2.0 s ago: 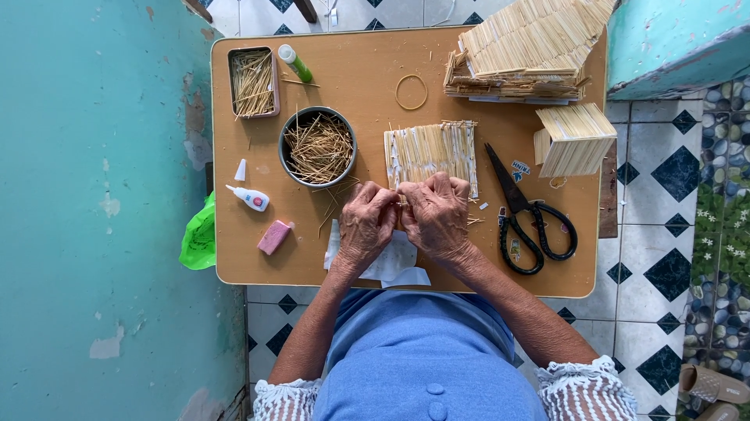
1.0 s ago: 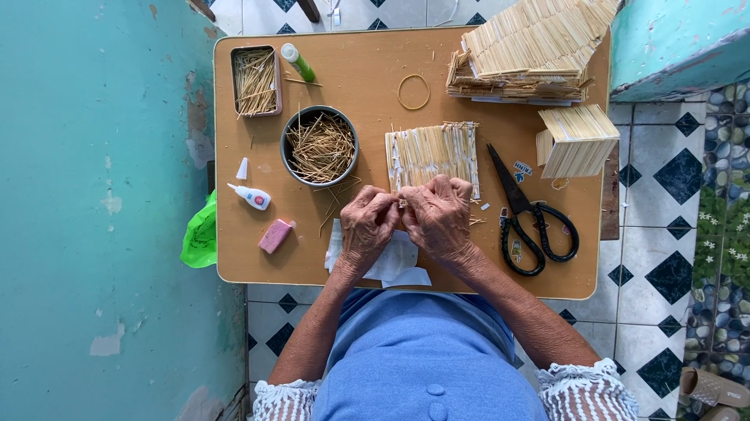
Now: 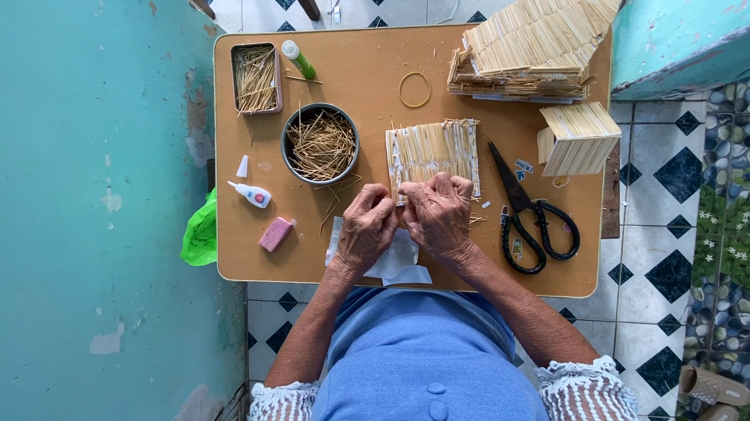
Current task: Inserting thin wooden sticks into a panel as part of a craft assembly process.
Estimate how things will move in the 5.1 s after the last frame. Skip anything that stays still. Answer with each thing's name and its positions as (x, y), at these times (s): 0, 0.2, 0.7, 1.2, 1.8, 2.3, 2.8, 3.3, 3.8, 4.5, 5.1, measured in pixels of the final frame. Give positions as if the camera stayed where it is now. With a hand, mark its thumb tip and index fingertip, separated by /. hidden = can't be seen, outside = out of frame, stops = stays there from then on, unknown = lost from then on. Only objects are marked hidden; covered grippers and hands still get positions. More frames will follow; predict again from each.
left hand: (395, 206)/(389, 214) (400, 206)/(394, 212) (399, 203)/(400, 202) (403, 202)/(402, 199) (405, 201)/(404, 200) (405, 201)/(404, 201) (410, 203)/(404, 204) stops
right hand: (415, 203)/(402, 194) (416, 200)/(405, 190) (409, 198)/(404, 189) (422, 209)/(412, 188) (427, 211)/(420, 188) (424, 202)/(415, 194) (420, 200)/(415, 198) (418, 196)/(415, 197) (415, 198)/(415, 198) (413, 202)/(416, 208) (412, 204)/(423, 210)

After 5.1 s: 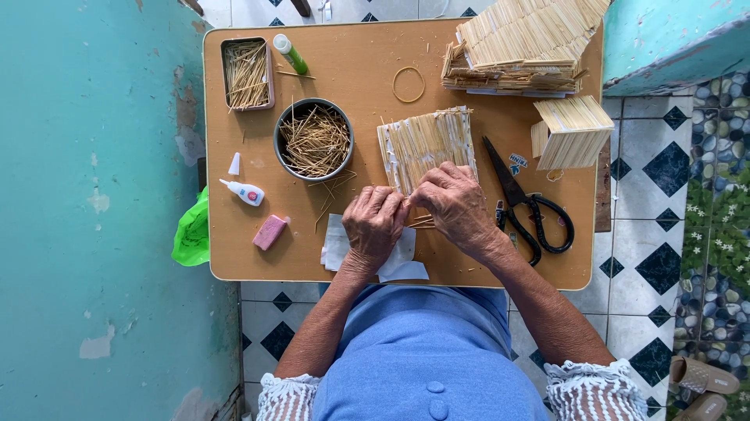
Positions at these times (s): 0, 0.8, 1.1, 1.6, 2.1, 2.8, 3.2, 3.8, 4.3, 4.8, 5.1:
right hand: (408, 200)/(419, 205) (416, 195)/(421, 201) (416, 195)/(419, 200) (422, 201)/(414, 186) (420, 190)/(422, 195) (422, 188)/(423, 194) (424, 189)/(423, 195) (425, 188)/(421, 195) (425, 188)/(422, 195) (424, 190)/(423, 188) (432, 187)/(435, 190)

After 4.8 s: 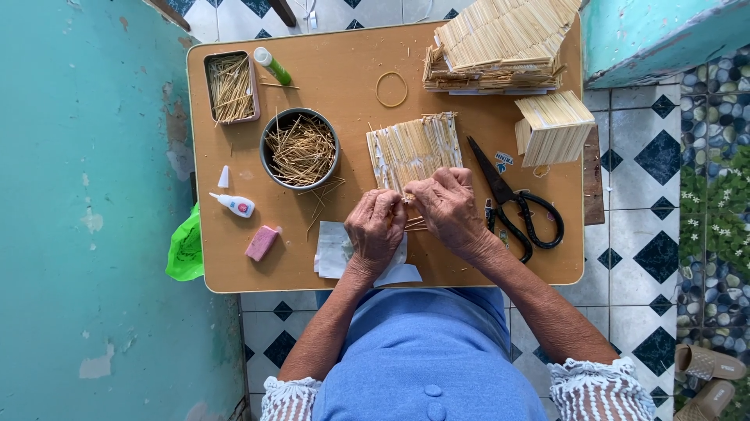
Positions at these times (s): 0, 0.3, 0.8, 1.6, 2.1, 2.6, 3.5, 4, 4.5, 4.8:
left hand: (396, 196)/(400, 201) (395, 197)/(400, 200) (401, 195)/(401, 198) (399, 195)/(399, 196) (401, 197)/(400, 199) (399, 199)/(400, 199) (393, 202)/(389, 177) (396, 206)/(393, 177) (383, 211)/(390, 192) (373, 206)/(377, 198)
right hand: (410, 193)/(409, 191) (418, 189)/(421, 192) (417, 188)/(423, 195) (430, 200)/(430, 186) (426, 193)/(423, 193) (427, 193)/(424, 196) (409, 196)/(402, 200) stops

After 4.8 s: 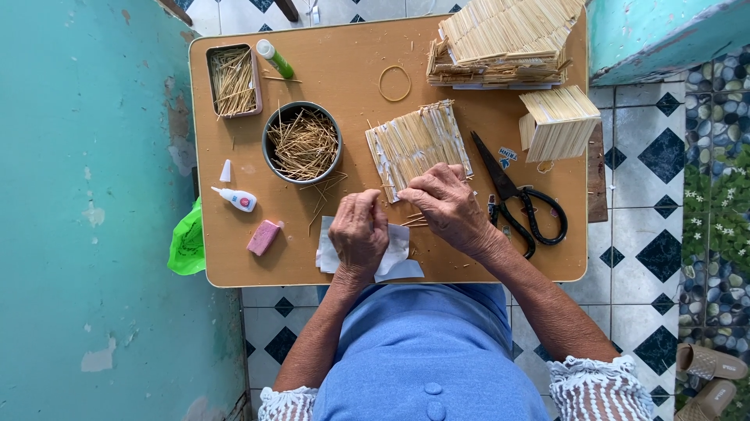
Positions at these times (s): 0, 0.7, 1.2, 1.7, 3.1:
left hand: (376, 201)/(380, 192) (367, 193)/(371, 188) (389, 186)/(386, 185) (394, 176)/(389, 178) (388, 197)/(390, 194)
right hand: (409, 193)/(407, 200) (412, 193)/(406, 199) (411, 192)/(406, 198) (406, 188)/(401, 194) (421, 187)/(409, 183)

